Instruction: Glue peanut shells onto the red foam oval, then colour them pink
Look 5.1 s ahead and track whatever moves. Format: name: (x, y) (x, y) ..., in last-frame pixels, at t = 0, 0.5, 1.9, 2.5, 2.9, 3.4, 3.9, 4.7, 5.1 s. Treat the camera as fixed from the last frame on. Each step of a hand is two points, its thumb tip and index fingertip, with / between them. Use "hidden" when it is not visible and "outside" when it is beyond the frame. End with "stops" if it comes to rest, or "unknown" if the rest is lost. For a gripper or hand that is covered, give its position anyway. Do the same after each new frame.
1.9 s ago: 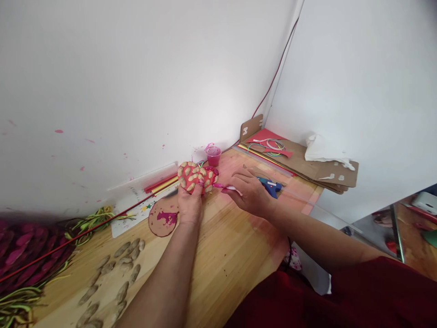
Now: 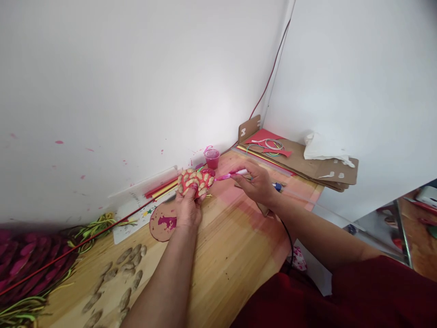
pink and white brush: (231, 174) (231, 174) (234, 173) (235, 174) (232, 177) (232, 180) (230, 183) (230, 181) (233, 176)

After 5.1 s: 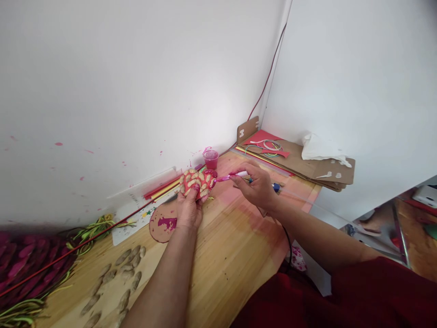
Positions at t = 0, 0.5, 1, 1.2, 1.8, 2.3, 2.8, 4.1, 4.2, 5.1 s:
pink and white brush: (231, 177) (232, 177) (232, 176) (230, 177) (230, 178) (228, 159) (213, 151) (233, 173) (232, 175) (226, 187)
right hand: (231, 176)/(231, 176) (232, 174)/(232, 175) (231, 175)/(231, 175) (231, 177)/(231, 177) (230, 178)/(230, 179) (227, 158)/(227, 158) (209, 150)/(213, 149) (229, 172)/(231, 172) (229, 175)/(230, 176) (222, 190)/(225, 189)

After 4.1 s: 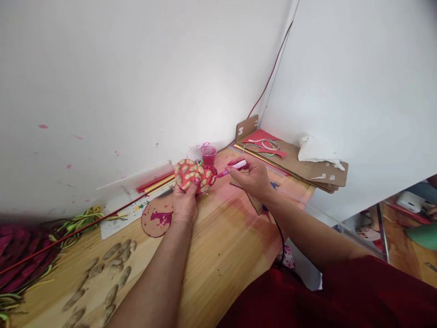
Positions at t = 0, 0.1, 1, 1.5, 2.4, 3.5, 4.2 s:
pink and white brush: (231, 169) (231, 171) (224, 183) (225, 181) (225, 179) (229, 174) (231, 173)
right hand: (228, 167)/(230, 168) (227, 170)/(228, 172) (219, 185)/(222, 184) (220, 184)/(223, 183) (222, 180)/(224, 179) (226, 174)/(227, 175) (228, 174)/(228, 174)

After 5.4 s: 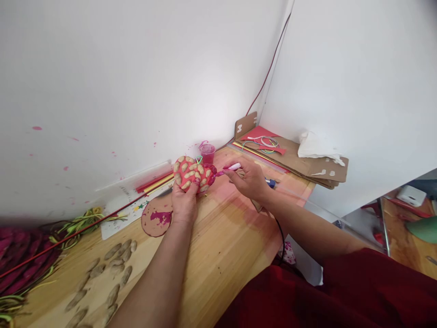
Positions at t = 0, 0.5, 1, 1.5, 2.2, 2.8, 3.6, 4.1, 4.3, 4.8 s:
pink and white brush: (228, 169) (229, 169) (229, 167) (230, 165) (228, 161) (207, 144) (208, 141) (225, 147) (230, 159) (232, 160)
right hand: (224, 171)/(224, 172) (227, 168)/(227, 169) (227, 167)/(227, 168) (228, 164)/(228, 164) (225, 161)/(226, 161) (205, 146)/(209, 143) (205, 144)/(210, 144) (222, 142)/(223, 147) (226, 155)/(227, 158) (229, 158)/(228, 159)

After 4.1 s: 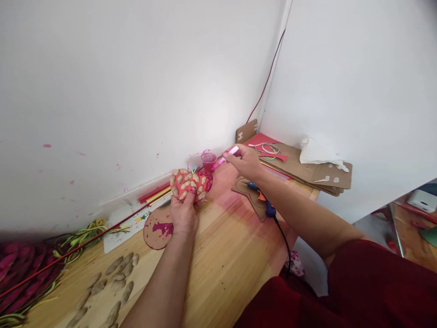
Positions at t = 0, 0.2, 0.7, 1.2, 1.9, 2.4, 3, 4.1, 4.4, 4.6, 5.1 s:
pink and white brush: (226, 157) (231, 169) (233, 169) (231, 171) (232, 171) (230, 170) (229, 172) (233, 170) stops
right hand: (222, 152)/(224, 157) (227, 165)/(228, 168) (230, 168)/(230, 168) (228, 169)/(229, 170) (230, 168)/(230, 169) (227, 169)/(228, 169) (226, 171)/(227, 171) (230, 169)/(230, 168) stops

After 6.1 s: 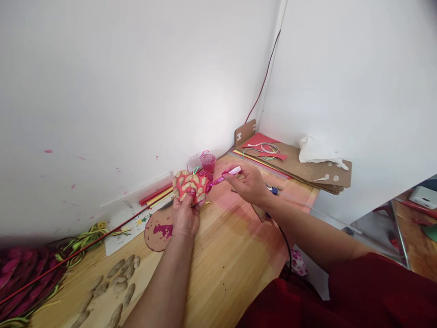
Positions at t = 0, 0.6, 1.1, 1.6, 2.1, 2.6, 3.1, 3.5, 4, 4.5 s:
pink and white brush: (227, 175) (223, 179) (212, 150) (209, 154) (218, 151) (217, 175) (218, 176) (221, 172) (222, 171) (223, 170)
left hand: (195, 189)/(186, 183) (196, 188)/(185, 181) (193, 186)/(182, 181) (195, 186)/(185, 181) (196, 187)/(187, 182) (200, 188)/(191, 181) (201, 189)/(194, 180) stops
right hand: (225, 173)/(226, 174) (219, 178)/(220, 179) (207, 149)/(211, 151) (207, 155)/(210, 150) (213, 149)/(214, 153) (211, 176)/(211, 176) (212, 176)/(213, 178) (215, 173)/(215, 174) stops

